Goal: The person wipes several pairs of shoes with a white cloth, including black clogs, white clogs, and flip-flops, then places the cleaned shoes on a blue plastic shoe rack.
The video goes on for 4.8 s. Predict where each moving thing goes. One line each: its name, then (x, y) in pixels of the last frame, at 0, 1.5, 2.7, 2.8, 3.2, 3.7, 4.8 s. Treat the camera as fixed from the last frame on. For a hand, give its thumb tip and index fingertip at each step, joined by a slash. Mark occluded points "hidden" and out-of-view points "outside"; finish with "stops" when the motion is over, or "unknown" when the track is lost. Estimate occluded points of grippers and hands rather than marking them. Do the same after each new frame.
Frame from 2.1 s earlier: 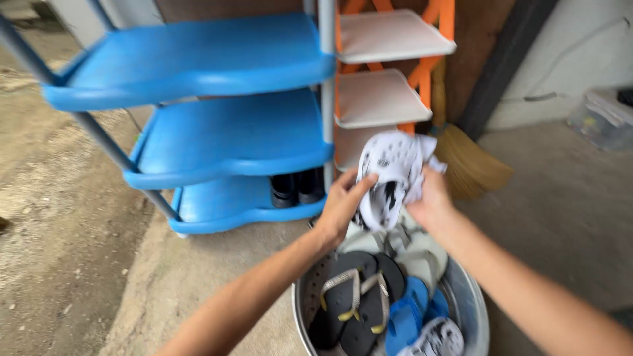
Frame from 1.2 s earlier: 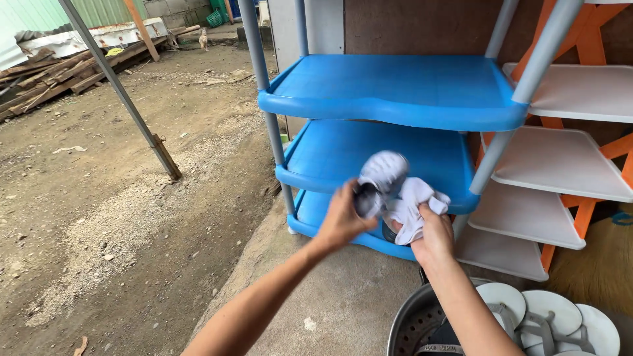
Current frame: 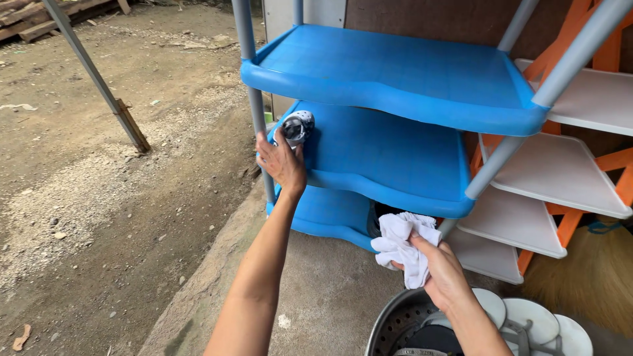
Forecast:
white cloth: (405, 245) outside (577, 330) (569, 330) (615, 324) (614, 329) outside
left hand: (298, 144)/(277, 128) outside (555, 351)/(539, 326) (558, 355)/(548, 329) outside/(576, 355) outside/(566, 354) outside/(540, 345)
right hand: (414, 233)/(402, 225) outside (606, 348)/(567, 340) (590, 353)/(589, 322) (614, 333)/(613, 318) (608, 328)/(606, 320) outside

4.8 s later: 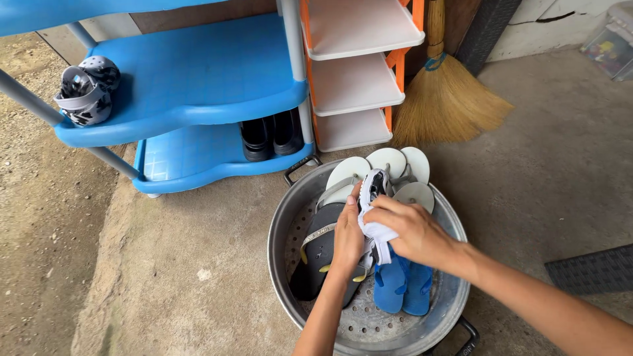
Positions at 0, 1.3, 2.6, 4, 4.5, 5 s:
white clog with black pattern: (376, 206) (368, 219) (358, 214) (326, 194) (331, 209) (351, 207)
white cloth: (379, 228) (384, 198) (376, 185) (348, 213) (375, 211) (390, 199)
left hand: (350, 196)/(365, 183) (347, 199)/(353, 184) (338, 193)/(344, 182) (317, 187)/(332, 190) (311, 193)/(337, 192) (325, 193)/(353, 190)
right hand: (387, 224)/(368, 219) (381, 210)/(371, 182) (379, 201)/(371, 182) (368, 228)/(349, 210) (389, 223)/(375, 202) (393, 207)/(390, 188)

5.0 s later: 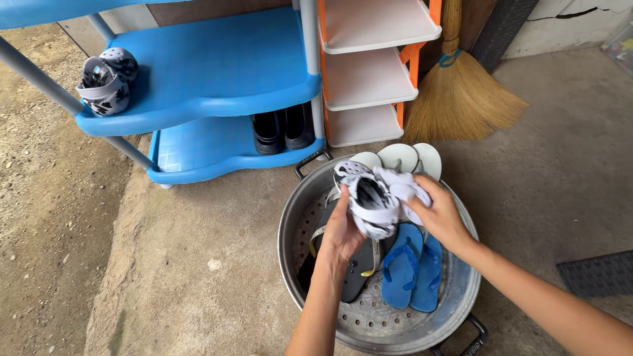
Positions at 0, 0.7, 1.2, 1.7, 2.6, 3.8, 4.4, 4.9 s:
white clog with black pattern: (366, 200) (353, 202) (375, 208) (400, 219) (375, 209) (360, 185) (367, 196) (393, 217)
white cloth: (405, 193) (395, 207) (405, 187) (407, 158) (390, 185) (401, 225) (416, 179) (400, 162)
left hand: (341, 184)/(368, 183) (328, 190)/(352, 188) (353, 187)/(366, 190) (395, 196)/(382, 188) (368, 187)/(369, 187) (375, 185)/(330, 171) (372, 199)/(340, 178) (376, 196)/(389, 192)
right hand: (409, 201)/(407, 182) (408, 209)/(409, 190) (407, 190)/(403, 176) (417, 164)/(410, 147) (398, 205)/(390, 188) (404, 195)/(394, 199) (414, 175)/(405, 183) (410, 161)/(400, 154)

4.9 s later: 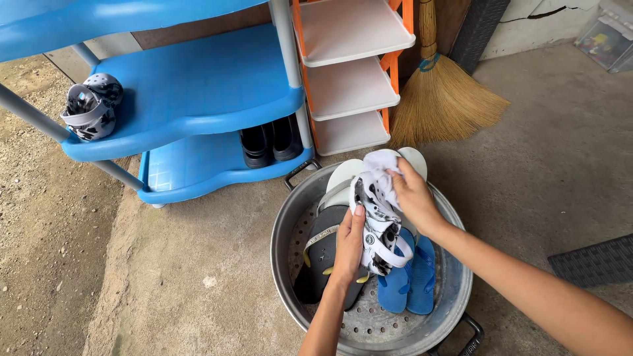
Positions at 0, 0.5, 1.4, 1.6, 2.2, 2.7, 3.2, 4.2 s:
white clog with black pattern: (379, 225) (386, 218) (324, 206) (314, 209) (263, 144) (165, 112) (131, 127) (117, 110)
white cloth: (383, 170) (411, 194) (367, 174) (353, 179) (350, 221) stops
left hand: (360, 206)/(374, 201) (354, 201)/(372, 199) (313, 206)/(305, 196) (303, 208)/(296, 197) (249, 137)/(246, 134) (153, 112)/(145, 108) (141, 102)/(123, 97) (226, 159)/(268, 127)
right hand: (390, 170)/(382, 162) (408, 164)/(387, 170) (357, 172)/(369, 160) (351, 194)/(359, 168) (325, 184)/(321, 175) (223, 169)/(221, 168) (255, 161)/(251, 162) (387, 127)/(346, 109)

